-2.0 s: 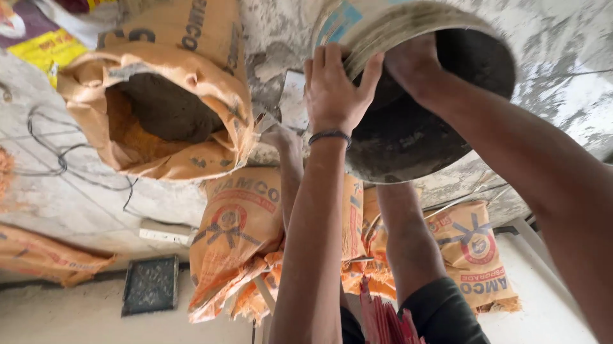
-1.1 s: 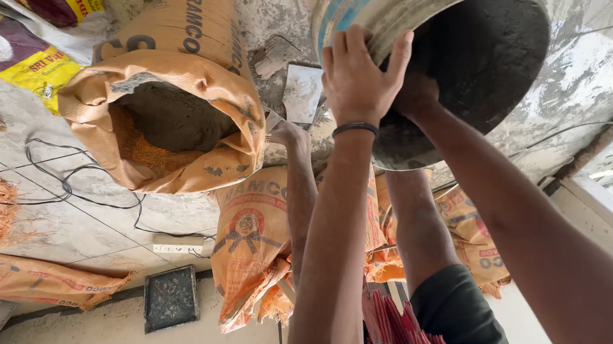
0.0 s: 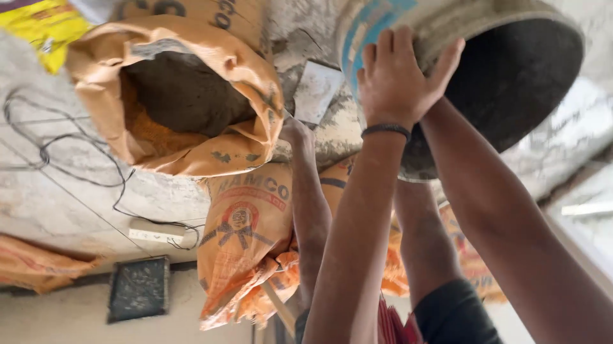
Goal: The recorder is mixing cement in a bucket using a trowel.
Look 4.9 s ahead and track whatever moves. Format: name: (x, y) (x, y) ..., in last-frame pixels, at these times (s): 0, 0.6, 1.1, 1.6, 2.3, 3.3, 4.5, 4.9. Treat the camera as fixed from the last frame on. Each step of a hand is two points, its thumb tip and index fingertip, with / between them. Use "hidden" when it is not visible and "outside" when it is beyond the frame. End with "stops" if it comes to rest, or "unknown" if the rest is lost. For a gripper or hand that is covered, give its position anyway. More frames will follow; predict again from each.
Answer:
white and blue plastic bucket: (465, 67) (474, 88) (468, 88) (471, 80) (458, 83) (471, 62) (463, 74) (464, 70)
left hand: (459, 48)/(409, 42) (434, 48)/(392, 43) (409, 48)/(375, 40) (414, 46)/(379, 49) (414, 46)/(376, 35) (422, 43)/(390, 43) (429, 42)/(387, 46) (435, 41)/(391, 46)
right hand: (390, 63)/(391, 66) (385, 107)/(386, 102) (373, 57)/(374, 58) (383, 108)/(382, 102) (412, 83)/(412, 70) (422, 117)/(404, 106) (418, 74)/(430, 58) (389, 104)/(392, 102)

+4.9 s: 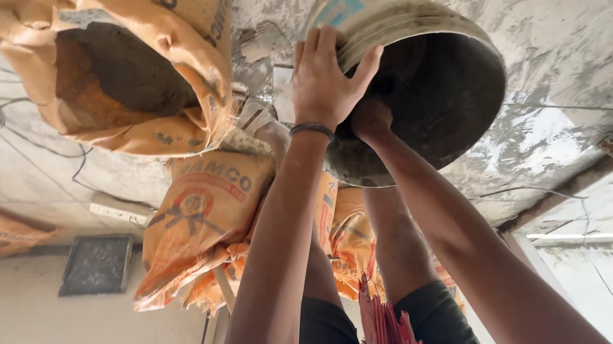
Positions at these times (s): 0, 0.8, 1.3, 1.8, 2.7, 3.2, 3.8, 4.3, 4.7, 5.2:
white and blue plastic bucket: (407, 81) (420, 88) (416, 91) (419, 106) (421, 95) (426, 90) (429, 78) (429, 86) (427, 89) (427, 91)
left hand: (382, 48)/(343, 46) (385, 42)/(344, 23) (376, 70)/(350, 63) (380, 71)/(355, 61) (391, 69)/(359, 56) (400, 62)/(362, 52) (407, 61)/(366, 52) (408, 67)/(368, 57) (407, 68)/(366, 60) (409, 58)/(365, 52)
right hand: (361, 109)/(365, 108) (368, 42)/(375, 29) (351, 120)/(354, 119) (374, 98)/(374, 93) (381, 126)/(383, 125) (362, 66)/(363, 70) (381, 68)/(382, 60) (353, 112)/(356, 100) (426, 112)/(424, 115) (443, 62)/(445, 60)

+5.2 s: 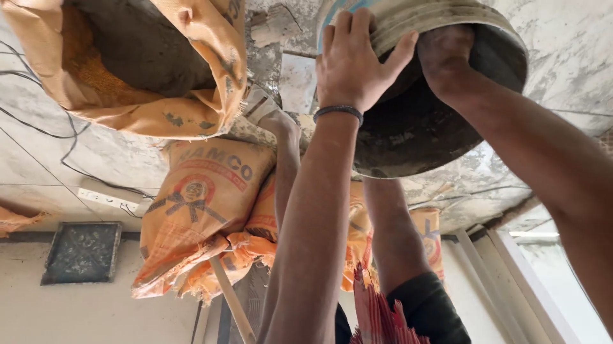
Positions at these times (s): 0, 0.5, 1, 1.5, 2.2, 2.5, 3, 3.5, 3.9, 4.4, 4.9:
white and blue plastic bucket: (426, 75) (434, 75) (426, 67) (420, 71) (417, 74) (418, 75) (412, 62) stops
steel trowel with wooden handle: hidden hidden hidden (447, 135) (451, 151) (488, 185) (474, 72) (311, 31) (196, 3) (190, 78) (150, 73)
open orange cement sack: (132, 50) (132, 50) (132, 50) (132, 50) (132, 50) (132, 50) (132, 50) (162, 54) (169, 52) (151, 52) (146, 29)
left hand: (414, 37)/(370, 30) (423, 33)/(375, 17) (418, 37)/(371, 24) (410, 32)/(368, 30) (399, 28)/(359, 22) (399, 30)/(360, 28) (328, 91)/(318, 75) (171, 83)/(168, 115) (175, 110)/(180, 113) (186, 139)/(172, 137) (244, 250)/(221, 230)
right hand: (440, 51)/(441, 49) (404, 95)/(407, 81) (361, 105)/(362, 103) (440, 215)/(441, 211) (488, 183)/(495, 171) (520, 221)/(523, 211) (458, 143)/(452, 136) (183, 6)/outside (199, 26)/(229, 21) (186, 83)/(215, 72) (173, 86)/(214, 84)

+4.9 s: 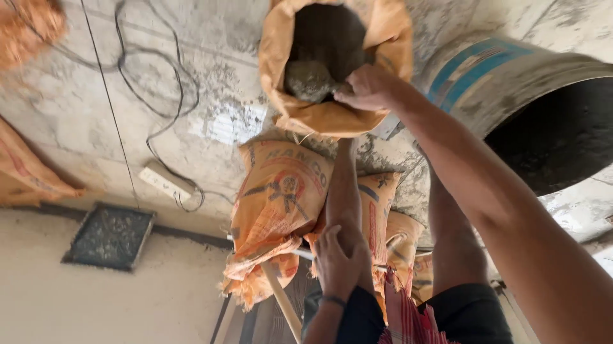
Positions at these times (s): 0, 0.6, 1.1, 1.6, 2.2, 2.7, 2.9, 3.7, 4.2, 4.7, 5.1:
steel trowel with wooden handle: (316, 83) (386, 105) (503, 152) (452, 129) (574, 158) (359, 32) (360, 44) (320, 83) (377, 98) (504, 139) (453, 97)
left hand: (359, 249)/(336, 228) (370, 231)/(357, 222) (374, 227)/(361, 220) (375, 227)/(363, 220) (364, 223)/(355, 217) (355, 227)/(348, 222) (354, 224)/(348, 219) (360, 225)/(355, 221) (372, 224)/(366, 225) (377, 221)/(369, 223) (377, 222)/(369, 224)
right hand: (335, 96)/(361, 101) (422, 135)/(424, 139) (518, 188)/(526, 191) (453, 149)/(449, 145) (540, 215)/(547, 195) (373, 59)/(381, 57) (362, 72)/(372, 72) (323, 86)/(336, 95) (419, 121)/(415, 131) (516, 174)/(506, 180) (445, 125)/(450, 120)

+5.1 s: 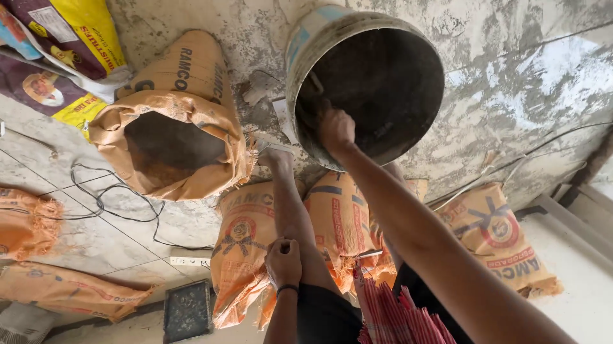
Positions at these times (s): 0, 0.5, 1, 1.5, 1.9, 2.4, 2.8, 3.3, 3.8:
steel trowel with wooden handle: (314, 88) (373, 114) (176, 129) (196, 124) (188, 108) (221, 119) (203, 155) (187, 154) (203, 159)
open orange cement sack: (177, 129) (177, 129) (177, 129) (194, 140) (166, 144) (175, 138) (182, 134) stops
left hand: (294, 242)/(294, 245) (282, 244)/(282, 243) (190, 172)/(157, 189) (175, 153)/(176, 150) (141, 158)/(153, 149) (142, 158)/(157, 150) (181, 226)/(178, 223) (280, 253)/(280, 251) (285, 250)/(285, 251)
right hand: (323, 116)/(329, 106) (366, 177)/(371, 158) (214, 144)/(205, 132) (215, 132)/(209, 117) (196, 121)/(196, 103) (223, 117)/(227, 109) (213, 155)/(226, 136) (207, 159)/(219, 140) (235, 163)/(250, 150)

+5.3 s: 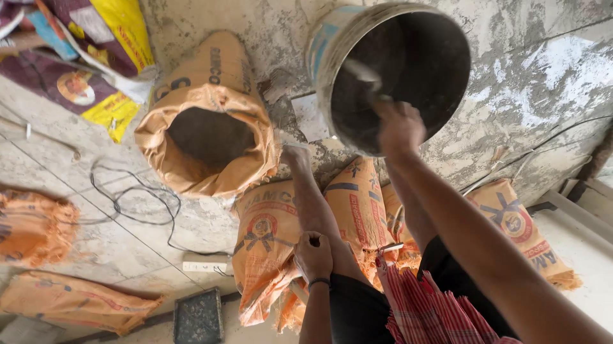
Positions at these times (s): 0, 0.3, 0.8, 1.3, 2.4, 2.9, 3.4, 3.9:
steel trowel with wooden handle: (367, 78) (391, 109) (214, 107) (227, 103) (216, 155) (220, 145) (251, 153) (384, 132)
left hand: (322, 238)/(321, 240) (319, 241)/(318, 242) (312, 248)/(310, 249) (296, 252)/(294, 253) (304, 245)/(303, 247) (311, 243)/(312, 245) (322, 237)/(319, 237) (325, 237)/(323, 238)
right hand: (391, 119)/(384, 103) (408, 172)/(410, 145) (246, 124)/(238, 101) (237, 127)/(254, 119) (231, 153)/(250, 141) (244, 143)/(256, 131) (287, 149)/(291, 143) (426, 146)/(434, 139)

